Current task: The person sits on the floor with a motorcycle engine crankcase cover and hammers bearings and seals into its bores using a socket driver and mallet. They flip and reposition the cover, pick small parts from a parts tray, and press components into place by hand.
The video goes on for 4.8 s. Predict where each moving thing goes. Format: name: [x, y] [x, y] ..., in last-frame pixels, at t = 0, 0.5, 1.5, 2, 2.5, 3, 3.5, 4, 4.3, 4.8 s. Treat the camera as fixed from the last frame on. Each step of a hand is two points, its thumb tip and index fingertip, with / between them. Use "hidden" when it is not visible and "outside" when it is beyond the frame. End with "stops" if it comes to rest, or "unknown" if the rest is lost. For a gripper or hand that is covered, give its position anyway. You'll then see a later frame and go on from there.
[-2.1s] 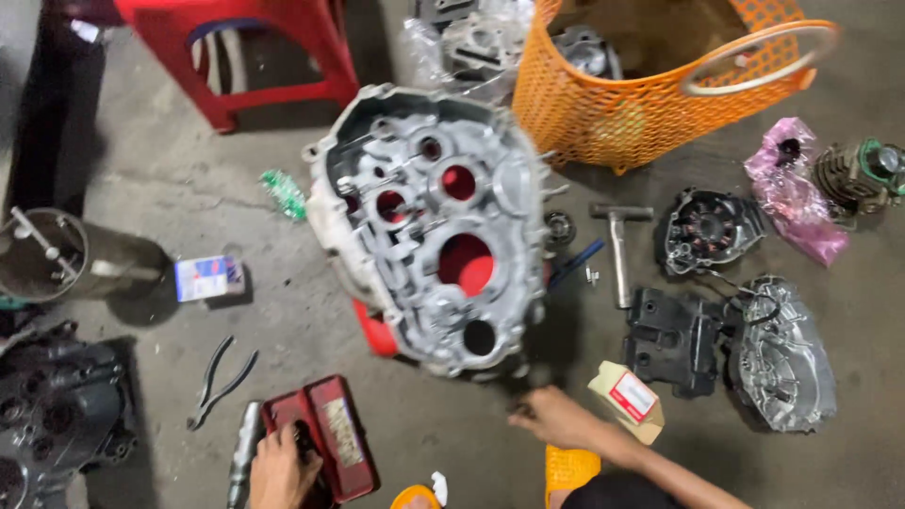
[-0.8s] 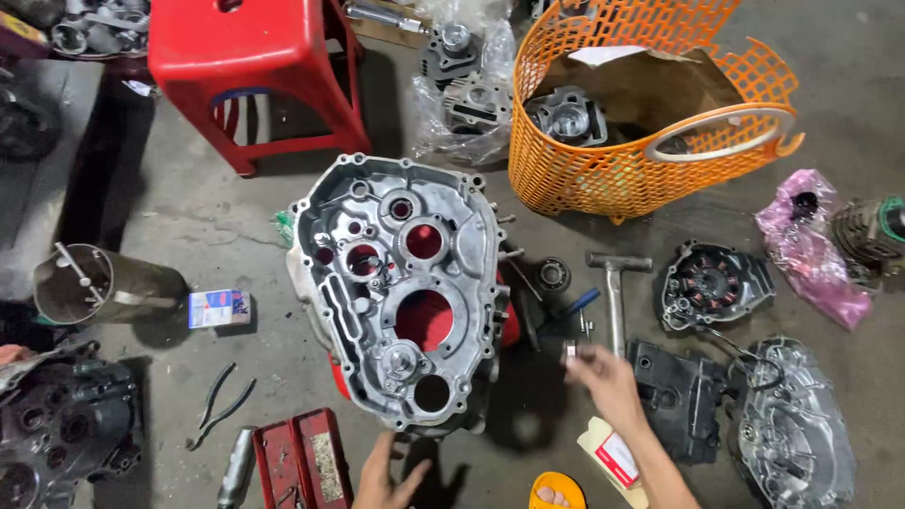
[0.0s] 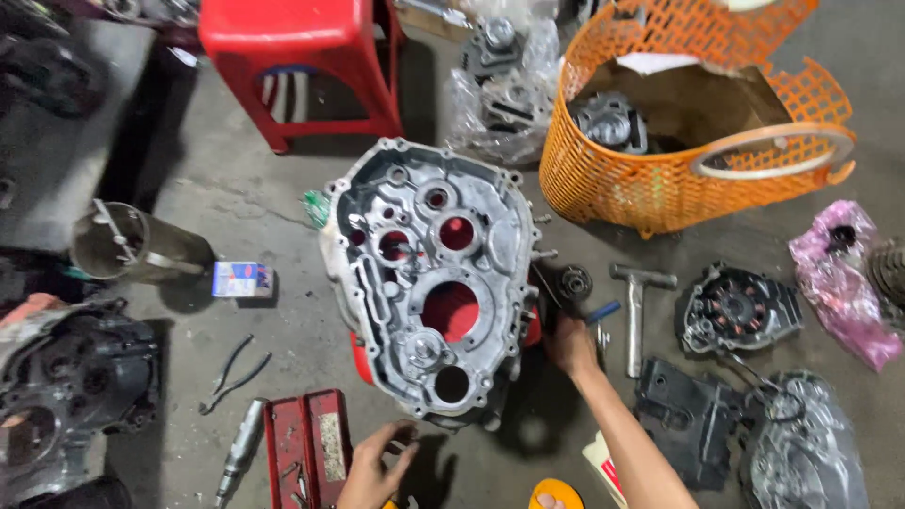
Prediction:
T-shaped steel hammer: [636, 304] [636, 304] [652, 289] [729, 228] [545, 89] [466, 66] [458, 77] [442, 61] outside [446, 51]
cylindrical steel driver: [554, 314] [595, 282] [413, 116] [427, 127] [434, 146] [437, 153] [438, 150] [439, 148] [440, 146] [435, 138]
left hand: [407, 446]/[402, 420] [450, 415]/[415, 302] [414, 145]/[428, 109] [427, 156]/[430, 117] [438, 175]/[438, 133] [438, 179]/[446, 144] [441, 182]/[446, 148] [435, 178]/[442, 146] [441, 176]/[444, 148] [437, 173]/[439, 140]
right hand: [547, 329]/[556, 323] [588, 341]/[594, 299] [632, 294]/[646, 306] [701, 259]/[710, 237] [553, 143]/[566, 74] [496, 126]/[480, 28] [506, 124]/[509, 50] [490, 106]/[477, 27] [499, 68]/outside [485, 104]/[479, 42]

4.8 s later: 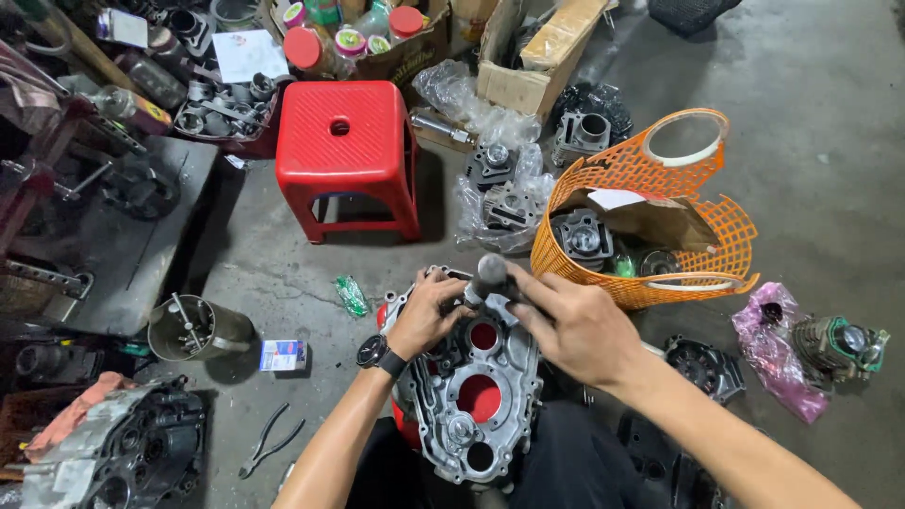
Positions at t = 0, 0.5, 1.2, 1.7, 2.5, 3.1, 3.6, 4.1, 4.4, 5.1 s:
silver engine crankcase half: [467, 379] [467, 379] [467, 379] [467, 379] [467, 379] [467, 379] [467, 379] [437, 404] [438, 400] [425, 427]
T-shaped steel hammer: [495, 280] [514, 264] [504, 283] [685, 427] [621, 392] [601, 384] stops
cylindrical steel driver: [472, 294] [472, 296] [452, 305] [435, 312] [547, 432] [625, 380] [615, 413] stops
left hand: [471, 317]/[474, 291] [470, 318]/[474, 292] [468, 322]/[477, 295] [440, 336]/[446, 315] [553, 468]/[534, 425] [425, 430]/[417, 390] [325, 363]/[314, 343] [362, 352]/[352, 330] [367, 352]/[355, 331] [333, 406]/[327, 352]
right hand: [520, 315]/[517, 276] [528, 305]/[530, 265] [516, 317]/[521, 281] [664, 438]/[675, 415] [619, 383]/[622, 364] [612, 398]/[631, 382] [572, 389]/[581, 370] [507, 387]/[510, 376] [506, 374]/[505, 385] [516, 393]/[508, 379]

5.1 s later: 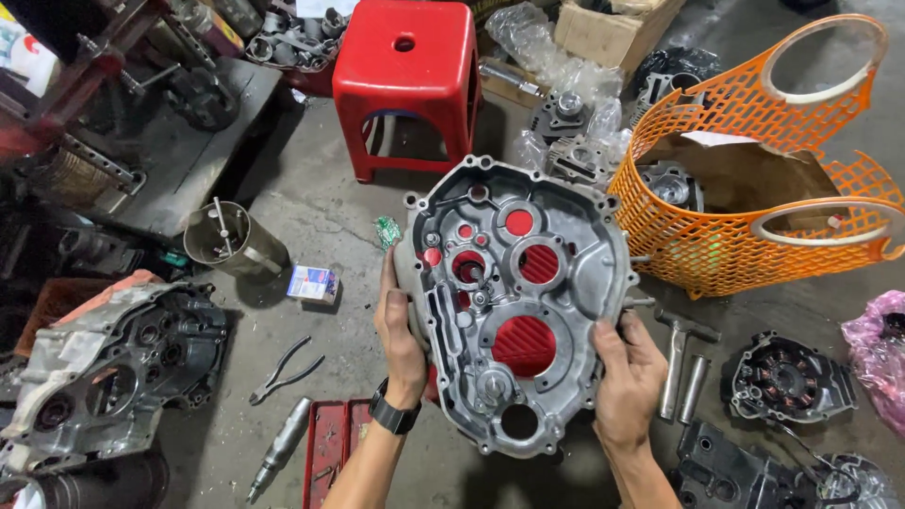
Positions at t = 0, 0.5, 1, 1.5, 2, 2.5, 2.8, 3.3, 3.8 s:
silver engine crankcase half: [513, 304] [508, 311] [502, 332] [424, 318] [354, 311] [424, 321] [461, 330] [422, 321] [386, 304]
left hand: [396, 293]/[393, 249] [367, 345]/[354, 253] [322, 328]/[330, 249] [376, 303]/[391, 274] [386, 336]/[401, 308] [345, 368]/[341, 312] [362, 415]/[349, 332] [434, 329]/[414, 292] [430, 387]/[447, 379]
right hand: [603, 325]/[594, 310] [623, 334]/[614, 317] [661, 354]/[646, 321] [482, 433]/[502, 404] [421, 433]/[419, 380] [537, 322]/[555, 296] [628, 304]/[624, 263] [458, 492]/[470, 451] outside/[312, 471]

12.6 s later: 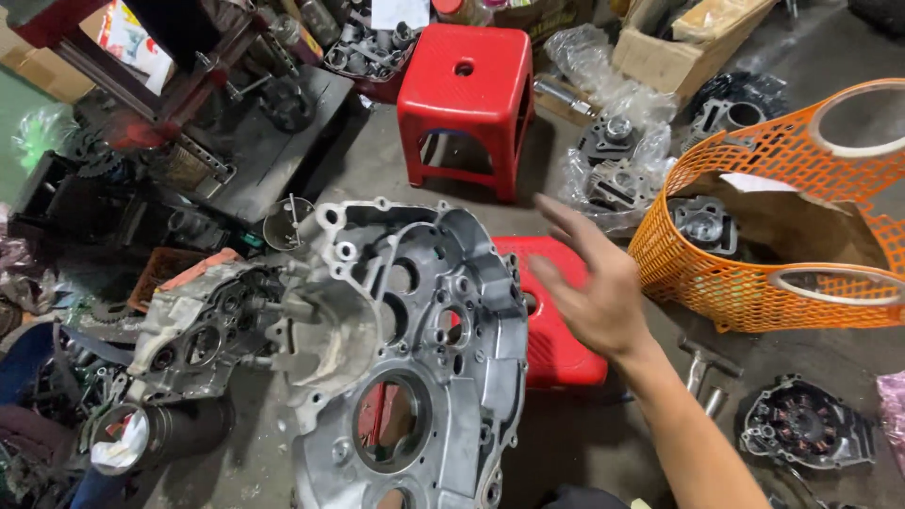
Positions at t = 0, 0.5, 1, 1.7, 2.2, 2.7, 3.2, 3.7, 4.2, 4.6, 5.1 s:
silver engine crankcase half: hidden [437, 338] [466, 355] [591, 362] [588, 332] [585, 339] [570, 347] [559, 351] [552, 356] stops
right hand: [543, 256]/[556, 201] [511, 231]/[489, 203] [547, 224]/[514, 196] [692, 213]/[630, 148] [660, 204]/[657, 164] [682, 236]/[684, 209] [670, 263]/[675, 241] [652, 273]/[662, 256] [648, 281]/[657, 266] [646, 286]/[655, 272] [645, 289]/[652, 277]

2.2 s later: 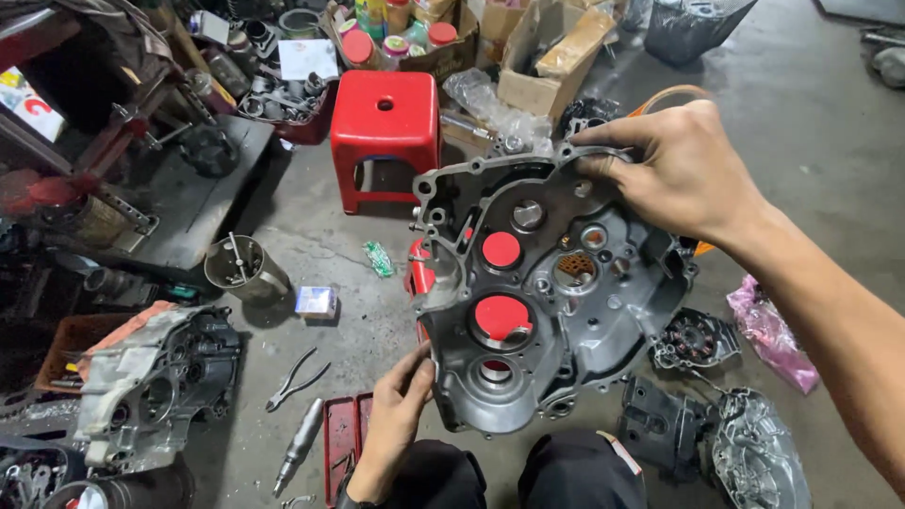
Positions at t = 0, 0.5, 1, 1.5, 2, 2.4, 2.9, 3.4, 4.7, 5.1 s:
silver engine crankcase half: [544, 290] [542, 299] [530, 310] [521, 317] [515, 324] [512, 323] [511, 325] [508, 307] [553, 267] [548, 271]
left hand: [430, 367]/[435, 343] [410, 358]/[411, 339] [417, 360]/[413, 338] [408, 357]/[404, 335] [400, 350]/[400, 334] [398, 350]/[398, 335] [396, 347]/[396, 334] [403, 306]/[407, 301] [468, 199]/[468, 201] [480, 201]/[475, 211]
right hand: [589, 167]/[583, 135] [609, 198]/[608, 177] [602, 226]/[604, 208] [589, 238]/[595, 223] [587, 245]/[592, 233] [586, 250]/[591, 238] [585, 253]/[590, 243] [586, 255]/[590, 247] [656, 264]/[669, 256] [649, 275]/[663, 275]

